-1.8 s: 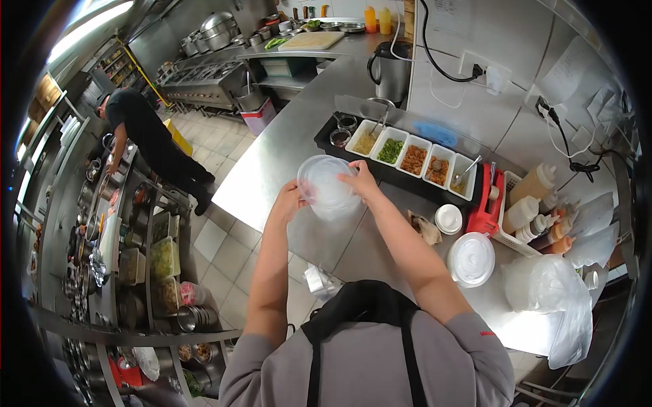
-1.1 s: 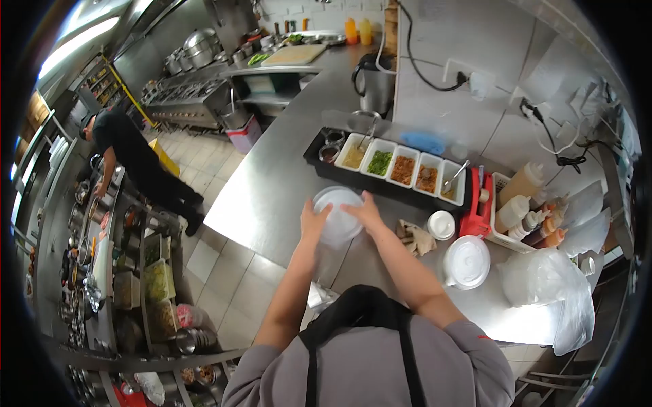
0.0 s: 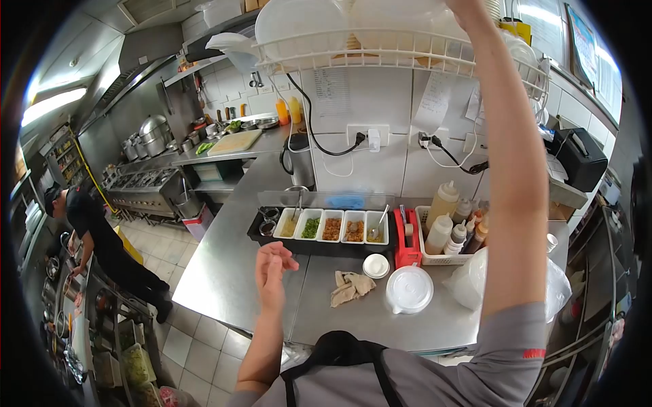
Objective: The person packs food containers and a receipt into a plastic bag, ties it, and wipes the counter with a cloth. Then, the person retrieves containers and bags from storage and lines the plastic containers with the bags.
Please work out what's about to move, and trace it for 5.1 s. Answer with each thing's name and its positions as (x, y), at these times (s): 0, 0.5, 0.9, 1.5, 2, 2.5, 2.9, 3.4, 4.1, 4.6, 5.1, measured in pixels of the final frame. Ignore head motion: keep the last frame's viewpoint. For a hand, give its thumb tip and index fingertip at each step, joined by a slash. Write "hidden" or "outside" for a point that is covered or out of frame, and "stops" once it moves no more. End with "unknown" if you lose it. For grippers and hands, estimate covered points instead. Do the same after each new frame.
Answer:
clear plastic lids: (324, 171) (380, 23) hidden hidden hidden hidden hidden hidden hidden hidden hidden
plastic bag of lids: (474, 282) (474, 282) (474, 282) (474, 282) (474, 282) (527, 296) (512, 285) (499, 287) (494, 269) (516, 270) (504, 281)
clear plastic lids: hidden hidden hidden hidden hidden hidden hidden hidden hidden (614, 289) (483, 295)
left hand: (273, 256)/(279, 245) (276, 272)/(280, 269) (320, 283)/(325, 282) (410, 326)/(413, 327) (496, 334)/(498, 320) (539, 329)/(542, 315) (497, 322)/(495, 304) (488, 319)/(488, 293) (483, 312)/(488, 288) (502, 311)/(504, 293) (456, 323)/(456, 315)
right hand: outside (404, 30)/outside (475, 103)/(492, 48) (567, 380)/(569, 374) (548, 306)/(549, 293) (503, 275)/(499, 265) (499, 267)/(499, 251) (495, 264)/(500, 247) (522, 251)/(519, 239) (609, 304)/(610, 298) (500, 301)/(499, 291)

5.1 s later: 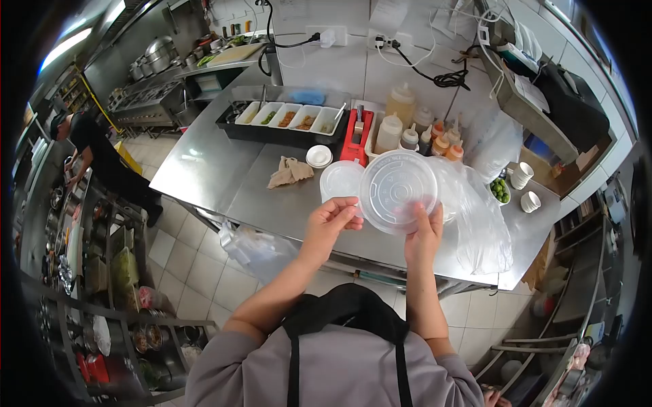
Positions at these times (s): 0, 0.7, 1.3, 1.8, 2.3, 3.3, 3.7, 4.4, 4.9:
clear plastic lids: (398, 191) (282, 157) (284, 179) (322, 287) (306, 360) (282, 370) (289, 374) (289, 333) (274, 231)
left hand: (350, 207)/(357, 201) (249, 167)/(254, 167) (258, 175)/(257, 175) (277, 255)/(287, 256) (297, 360)/(311, 353) (281, 369)/(291, 365) (283, 374)/(297, 368) (274, 318)/(271, 318) (257, 224)/(267, 218)
right hand: (420, 206)/(423, 195) (288, 172)/(298, 167) (277, 203)/(293, 202) (317, 310)/(340, 311) (305, 367)/(309, 363) (282, 379)/(289, 370) (283, 382)/(290, 378) (305, 363)/(305, 366) (253, 261)/(256, 254)

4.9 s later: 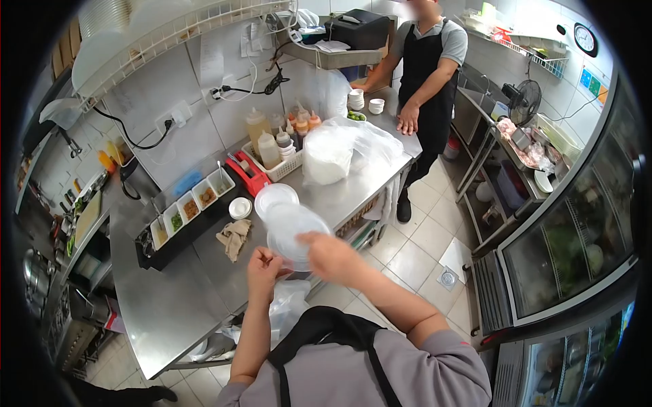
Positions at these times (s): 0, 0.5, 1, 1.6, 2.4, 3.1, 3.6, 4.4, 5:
clear plastic lids: (297, 236) (241, 240) (223, 217) (255, 96) hidden hidden hidden hidden hidden
left hand: (277, 257)/(276, 248) (213, 255)/(216, 248) (210, 241)/(198, 233) (202, 224)/(184, 213) (180, 252)/(173, 249) (180, 243)/(178, 239) (206, 219)/(207, 216) (284, 213)/(267, 200) (259, 216)/(259, 214)
right hand: (313, 260)/(311, 249) (247, 243)/(241, 226) (236, 187)/(232, 185) (277, 94)/(278, 88) outside (170, 11)/outside (287, 19)/outside (298, 202)/(296, 182) (286, 229)/(277, 201)

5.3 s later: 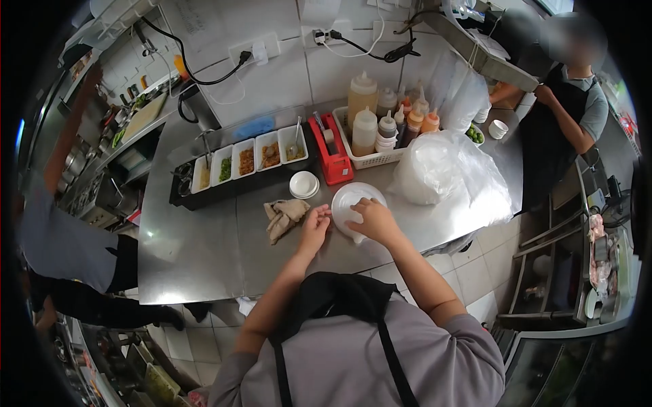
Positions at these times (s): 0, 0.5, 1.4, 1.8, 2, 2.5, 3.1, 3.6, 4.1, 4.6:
stack of clear plastic lids: (358, 208) (370, 201) (353, 219) stops
clear plastic lids: hidden hidden (365, 181) (347, 191) (341, 198) (321, 194) (332, 185) (334, 175) (336, 172) (343, 173)
left hand: (327, 216)/(328, 207) (330, 208)/(338, 208) (357, 218)/(351, 204) (353, 223)/(347, 213) (352, 228)/(345, 220) (325, 203)/(327, 209) (330, 205)/(327, 202) (334, 200)/(329, 192) stops
right hand: (349, 230)/(352, 207) (348, 220)/(353, 207) (369, 188)/(372, 186) (370, 186)/(362, 187) (369, 184)/(356, 183) (343, 211)/(338, 195) (342, 207)/(341, 201) (348, 199)/(345, 191) (348, 199)/(346, 193) (349, 209)/(349, 199)

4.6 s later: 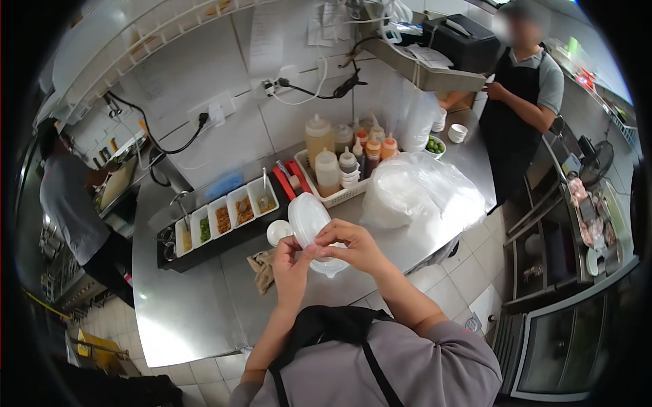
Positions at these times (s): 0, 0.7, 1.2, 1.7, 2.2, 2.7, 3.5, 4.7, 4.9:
stack of clear plastic lids: (329, 260) (329, 260) (329, 260) (329, 260) (329, 260) (330, 243) (315, 243) stops
clear plastic lids: (310, 221) (316, 217) (313, 216) (306, 216) (301, 224) (375, 222) (322, 278) stops
left hand: (310, 246)/(304, 241) (314, 247)/(308, 243) (315, 247)/(307, 240) (314, 248)/(303, 241) (314, 249)/(302, 242) (338, 269)/(332, 257) (312, 261)/(312, 254) (300, 263)/(302, 266) (299, 267)/(299, 265)
right hand: (322, 253)/(320, 244) (326, 256)/(328, 245) (327, 255)/(326, 245) (324, 254)/(320, 245) (333, 240)/(334, 238) (406, 194)/(405, 196) (319, 257)/(315, 242) (317, 264)/(305, 258) (315, 265)/(307, 259)

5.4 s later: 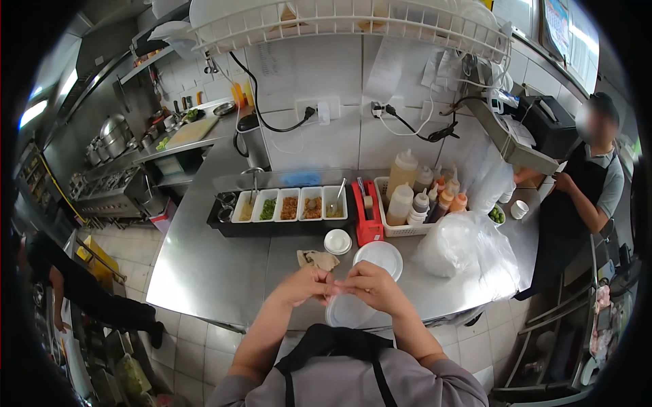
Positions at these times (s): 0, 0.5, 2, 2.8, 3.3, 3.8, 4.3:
clear plastic lids: (350, 303) (314, 283) hidden hidden hidden hidden hidden
clear plastic lids: hidden hidden hidden (381, 263) (366, 266) (399, 253) (383, 290)
left hand: (337, 288)/(335, 289) (281, 274)/(283, 275) (232, 263)/(227, 251) (356, 280)/(350, 269) (364, 277)/(345, 251) (362, 259)/(357, 246) (378, 278)/(379, 271)
right hand: (348, 292)/(343, 283) (339, 284)/(337, 281) outside (404, 260)/(406, 261) (381, 283)/(377, 282) (402, 279)/(399, 274) (396, 270)/(396, 258)

